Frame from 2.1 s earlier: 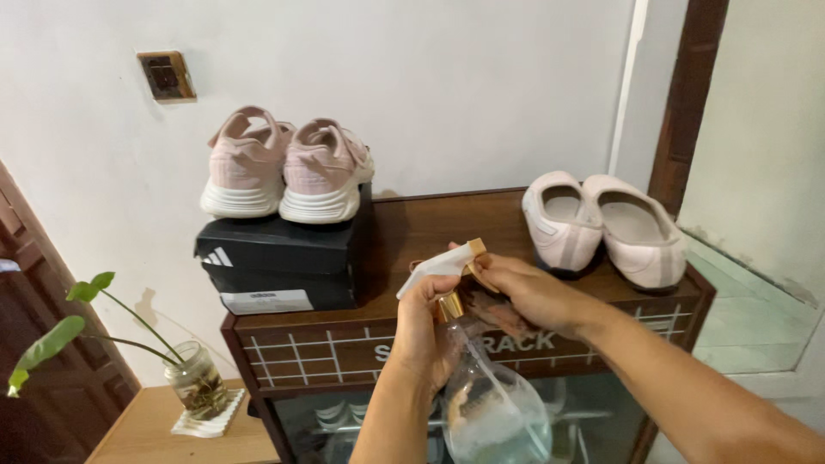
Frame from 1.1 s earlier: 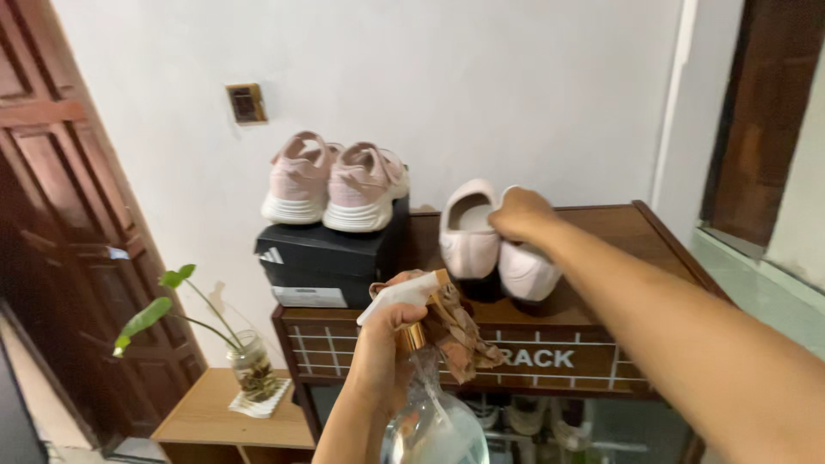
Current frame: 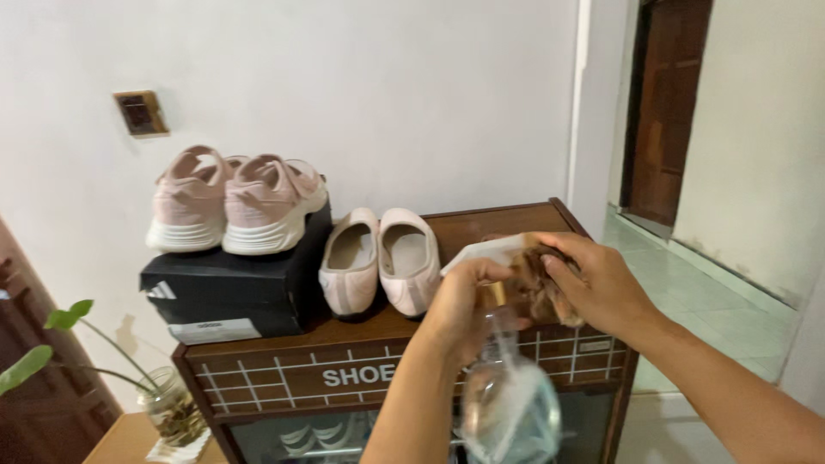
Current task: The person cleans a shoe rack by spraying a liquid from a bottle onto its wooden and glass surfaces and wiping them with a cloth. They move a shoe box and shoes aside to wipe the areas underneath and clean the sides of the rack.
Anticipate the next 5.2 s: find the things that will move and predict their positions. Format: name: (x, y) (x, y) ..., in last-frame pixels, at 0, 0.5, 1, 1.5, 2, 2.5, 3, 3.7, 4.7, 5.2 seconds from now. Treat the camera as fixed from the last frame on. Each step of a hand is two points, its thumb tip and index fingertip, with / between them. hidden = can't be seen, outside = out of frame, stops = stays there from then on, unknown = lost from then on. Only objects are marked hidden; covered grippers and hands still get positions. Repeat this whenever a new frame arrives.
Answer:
clear spray bottle with white trigger head: (505, 367) (482, 364) (498, 350) (487, 340) (496, 333) (507, 324) (504, 329) (514, 333) (511, 332) (513, 322)
brown patterned cloth: (541, 286) (509, 273) (564, 255) (481, 229) (493, 225) (537, 247) (522, 211) (588, 261) (552, 219) (582, 256)
left hand: (496, 272)/(517, 279) (477, 288)/(486, 285) (486, 280)/(493, 271) (476, 280)/(477, 259) (473, 258)/(481, 258) (494, 239)/(493, 250) (490, 246)/(489, 253) (502, 245)/(504, 253) (500, 246)/(503, 253) (502, 242)/(508, 246)
right hand: (540, 265)/(528, 249) (469, 324)/(470, 287) (536, 290)/(536, 259) (459, 257)/(450, 230) (473, 249)/(462, 230) (516, 277)/(511, 258) (491, 215)/(492, 202) (564, 283)/(562, 254) (533, 234)/(531, 218) (565, 280)/(558, 253)

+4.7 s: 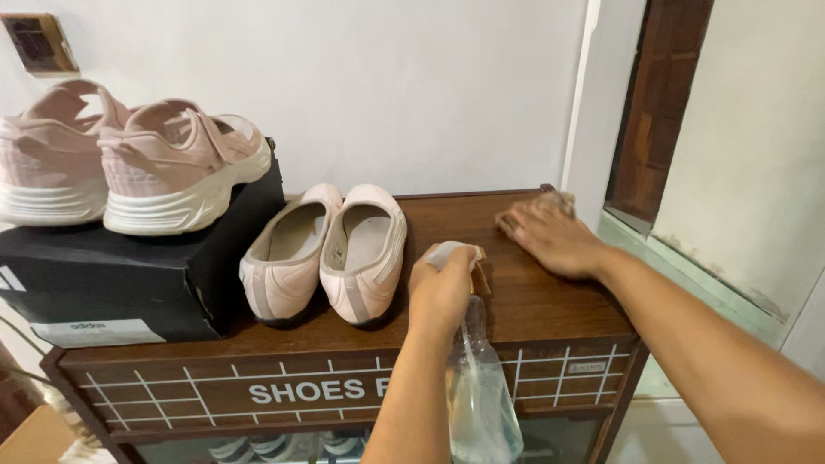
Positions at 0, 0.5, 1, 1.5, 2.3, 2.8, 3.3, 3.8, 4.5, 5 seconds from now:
clear spray bottle with white trigger head: (477, 374) (480, 361) (471, 348) (469, 346) (472, 357) (471, 352) (456, 337) (461, 367) outside outside
brown patterned cloth: (541, 211) (580, 266) (499, 191) (449, 190) (563, 236) (553, 219) (524, 185) (570, 264) (507, 289) (476, 244)
left hand: (469, 249)/(473, 258) (471, 245)/(481, 250) (456, 247)/(470, 248) (456, 247)/(466, 253) (461, 247)/(468, 252) (468, 248)/(474, 257) (453, 248)/(462, 255) (443, 250)/(457, 250) (365, 304)/(386, 311) (293, 343)/(331, 347)
right hand: (517, 230)/(516, 208) (556, 300)/(548, 259) (462, 201)/(464, 186) (433, 198)/(431, 185) (544, 257)/(544, 254) (556, 216)/(558, 222) (526, 186)/(519, 190) (568, 284)/(576, 247) (472, 335)/(478, 291) (442, 264)/(437, 242)

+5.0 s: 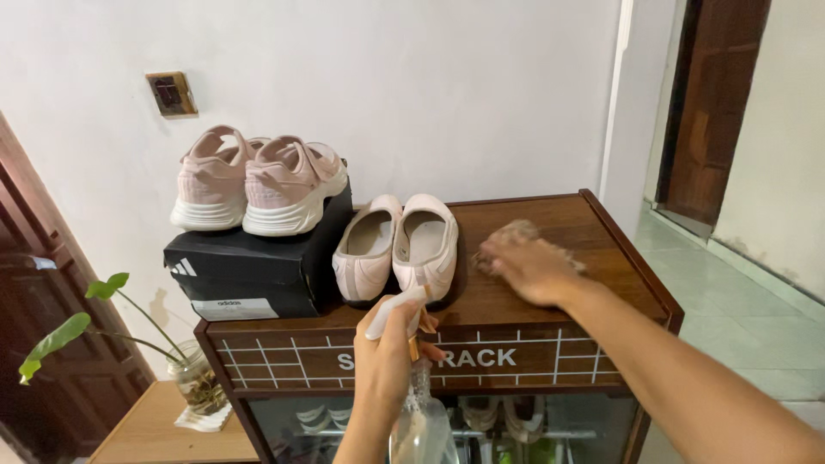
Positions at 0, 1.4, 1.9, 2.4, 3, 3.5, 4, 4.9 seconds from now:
clear spray bottle with white trigger head: (418, 406) (345, 418) (157, 429) (135, 442) (382, 437) outside outside outside
brown patterned cloth: (518, 246) (366, 300) (175, 356) (163, 370) (419, 374) (522, 439) (453, 446) outside
pair of pink strap sneakers with white soles: (255, 183) (255, 183) (247, 180) (273, 181) (525, 208) (515, 220) stops
left hand: (407, 301)/(427, 307) (313, 293)/(329, 279) (123, 311)/(121, 297) (121, 320)/(124, 305) (389, 301)/(374, 285) (471, 358)/(442, 350) (383, 457)/(396, 435) outside
right hand: (493, 261)/(486, 246) (363, 325)/(367, 279) (128, 183)/(166, 143) (180, 206)/(225, 171) (490, 247)/(493, 200) (503, 392)/(459, 317) (455, 373)/(415, 381) (156, 452)/outside

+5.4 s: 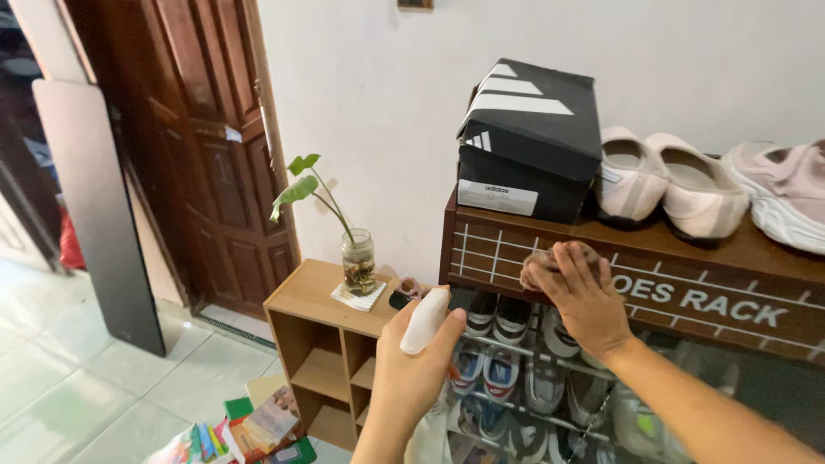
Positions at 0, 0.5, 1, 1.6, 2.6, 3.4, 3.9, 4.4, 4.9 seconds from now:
clear spray bottle with white trigger head: (432, 406) (465, 388) (472, 386) (500, 400) (569, 418) (500, 400) (484, 400) (501, 403) (498, 405)
brown patterned cloth: (557, 267) (457, 255) (482, 270) (539, 298) (640, 302) (558, 257) (569, 270) (544, 290) (614, 336)
left hand: (460, 312)/(455, 301) (484, 304)/(476, 308) (493, 298)/(477, 304) (533, 310)/(513, 315) (610, 338)/(586, 336) (531, 316)/(510, 322) (515, 314)/(495, 320) (526, 310)/(507, 313) (520, 322)/(504, 323)
right hand: (556, 284)/(535, 259) (466, 272)/(436, 254) (495, 280)/(457, 274) (561, 300)/(520, 287) (655, 327)/(632, 299) (571, 273)/(550, 252) (586, 284)/(544, 272) (568, 312)/(528, 298) (630, 356)/(595, 326)

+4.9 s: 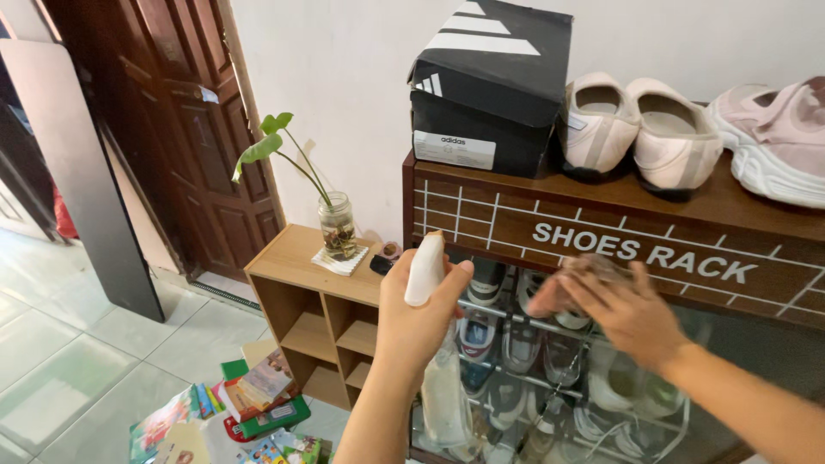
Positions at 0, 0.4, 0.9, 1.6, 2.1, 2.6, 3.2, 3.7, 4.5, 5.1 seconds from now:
clear spray bottle with white trigger head: (441, 354) (416, 361) (594, 375) (613, 388) (536, 365) (683, 394) outside (755, 398) (437, 373) (326, 313)
brown patterned cloth: (580, 284) (415, 233) (652, 307) (652, 316) (482, 205) (818, 290) (809, 257) outside (484, 213) (407, 230)
left hand: (466, 266)/(451, 269) (441, 270)/(431, 272) (639, 294)/(616, 297) (662, 301)/(638, 299) (571, 274)/(553, 274) (734, 307)/(704, 308) outside (821, 324)/(782, 318) (475, 310)/(441, 288) (361, 266)/(351, 251)
right hand: (596, 304)/(560, 274) (410, 270)/(396, 232) (661, 338)/(638, 296) (656, 334)/(650, 294) (470, 243)/(465, 194) (768, 329)/(791, 274) (769, 299)/(798, 250) (817, 357)/outside (491, 233)/(460, 204) (418, 239)/(403, 223)

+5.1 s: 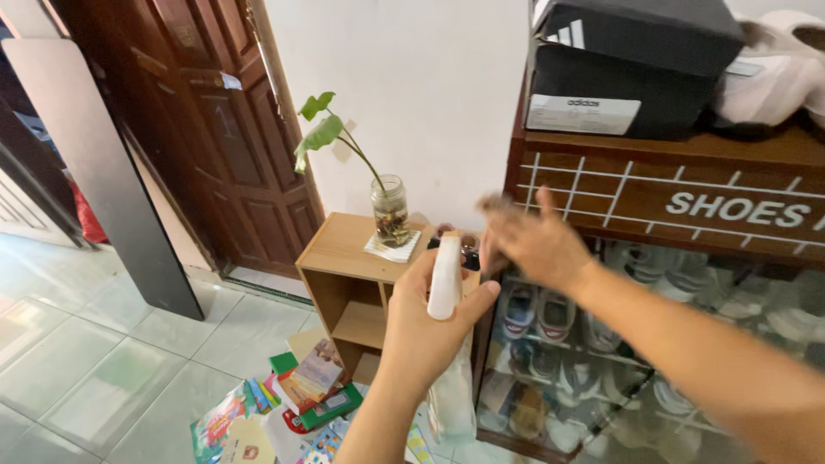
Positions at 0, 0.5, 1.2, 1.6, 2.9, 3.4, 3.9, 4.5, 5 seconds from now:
clear spray bottle with white trigger head: (450, 351) (461, 336) (481, 295) (426, 263) (435, 215) (436, 214) (452, 232) (450, 236) (461, 261)
brown patterned cloth: (496, 232) (482, 249) (511, 279) (505, 202) (562, 139) (565, 142) (553, 235) (537, 233) (535, 249)
left hand: (493, 291)/(466, 269) (495, 267)/(476, 251) (522, 225)/(505, 223) (464, 196)/(469, 191) (469, 174)/(477, 172) (470, 187)/(471, 183) (481, 211)/(483, 201) (475, 216)/(473, 199) (482, 236)/(481, 231)
right hand: (510, 242)/(492, 224) (485, 277)/(475, 258) (514, 285)/(509, 281) (501, 237)/(515, 214) (545, 169)/(561, 138) (545, 168)/(568, 146) (536, 259)/(549, 244) (538, 272)/(537, 241) (520, 286)/(528, 258)

